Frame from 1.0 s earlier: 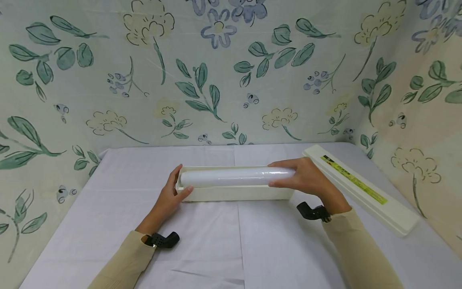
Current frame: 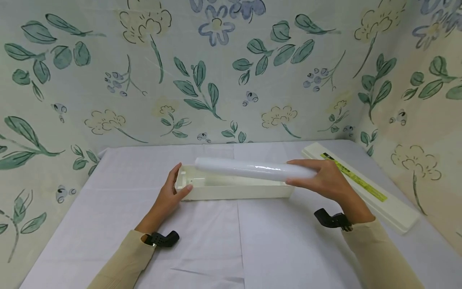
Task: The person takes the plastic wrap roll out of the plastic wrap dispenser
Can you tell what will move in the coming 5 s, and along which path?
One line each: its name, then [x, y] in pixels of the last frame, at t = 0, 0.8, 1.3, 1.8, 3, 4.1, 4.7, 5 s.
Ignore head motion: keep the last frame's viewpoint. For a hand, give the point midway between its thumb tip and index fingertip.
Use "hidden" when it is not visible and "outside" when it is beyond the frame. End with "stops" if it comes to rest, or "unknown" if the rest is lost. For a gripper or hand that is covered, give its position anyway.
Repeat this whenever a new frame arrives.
white plastic wrap roll: [257, 170] [267, 164] [272, 160] [280, 154] [295, 147] [303, 148] [306, 149] [307, 149]
right hand: [293, 173] [302, 170] [306, 165] [312, 162] [324, 156] [330, 156] stops

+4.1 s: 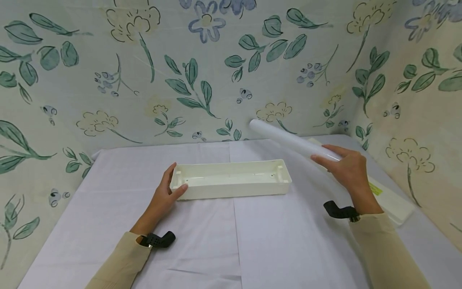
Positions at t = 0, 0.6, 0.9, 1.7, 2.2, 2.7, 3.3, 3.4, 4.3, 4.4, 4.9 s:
white plastic wrap roll: [297, 144] [300, 145] [302, 146] [302, 149] [303, 151] [302, 152] [302, 153] [302, 153] [301, 157] stops
right hand: [324, 152] [327, 152] [327, 153] [328, 155] [328, 156] [327, 157] [328, 159] [328, 159] [327, 167] [327, 167] [327, 171]

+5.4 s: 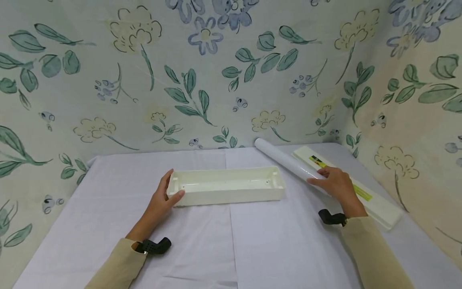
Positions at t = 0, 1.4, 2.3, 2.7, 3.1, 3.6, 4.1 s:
right hand: [318, 177] [316, 179] [317, 180] [317, 180] [317, 178] [319, 173] [316, 167]

